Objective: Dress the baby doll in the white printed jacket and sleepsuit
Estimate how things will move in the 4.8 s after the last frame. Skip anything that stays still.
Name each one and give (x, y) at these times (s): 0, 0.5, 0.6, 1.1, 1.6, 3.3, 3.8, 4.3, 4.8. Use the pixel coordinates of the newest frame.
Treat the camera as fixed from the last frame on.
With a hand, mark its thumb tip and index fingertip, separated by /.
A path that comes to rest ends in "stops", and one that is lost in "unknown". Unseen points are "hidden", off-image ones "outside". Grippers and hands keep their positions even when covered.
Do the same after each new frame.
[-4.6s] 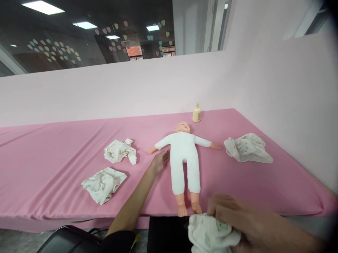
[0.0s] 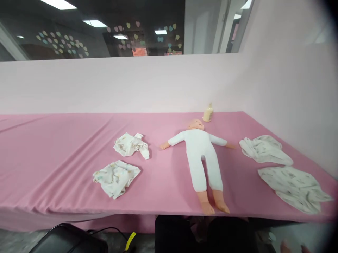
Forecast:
white baby jacket with pastel print: (130, 145) (130, 145) (130, 145) (130, 145) (130, 145) (130, 145) (138, 146) (185, 202) outside

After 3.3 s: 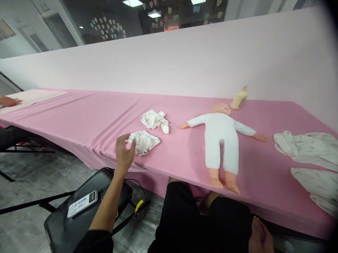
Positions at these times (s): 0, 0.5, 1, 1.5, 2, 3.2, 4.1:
white baby jacket with pastel print: (155, 120) (159, 120) (193, 163) (215, 204) (206, 136) (245, 153) (260, 155)
left hand: (135, 140)/(129, 134) (154, 110)/(154, 112) (220, 124)/(215, 123) (222, 195)/(215, 178) (182, 116)/(168, 121) unknown

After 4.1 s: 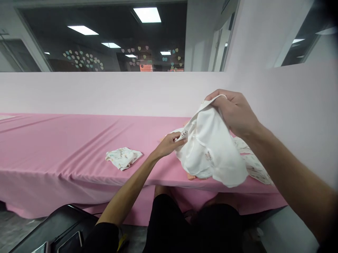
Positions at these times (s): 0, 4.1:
baby doll with white cloth body: (191, 176) (220, 126)
white baby jacket with pastel print: (209, 146) (178, 145)
right hand: (212, 98)/(206, 106) (227, 121)/(222, 124)

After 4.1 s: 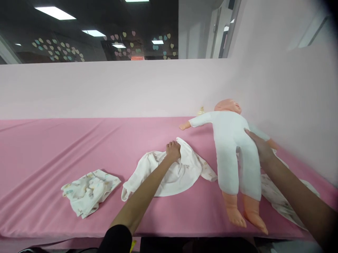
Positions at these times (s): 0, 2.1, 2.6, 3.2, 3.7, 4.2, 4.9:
baby doll with white cloth body: (234, 138) hidden (189, 169) (187, 169) (189, 171) stops
white baby jacket with pastel print: (172, 171) (139, 183) (139, 183) (139, 183) (145, 181) (133, 180) (124, 172)

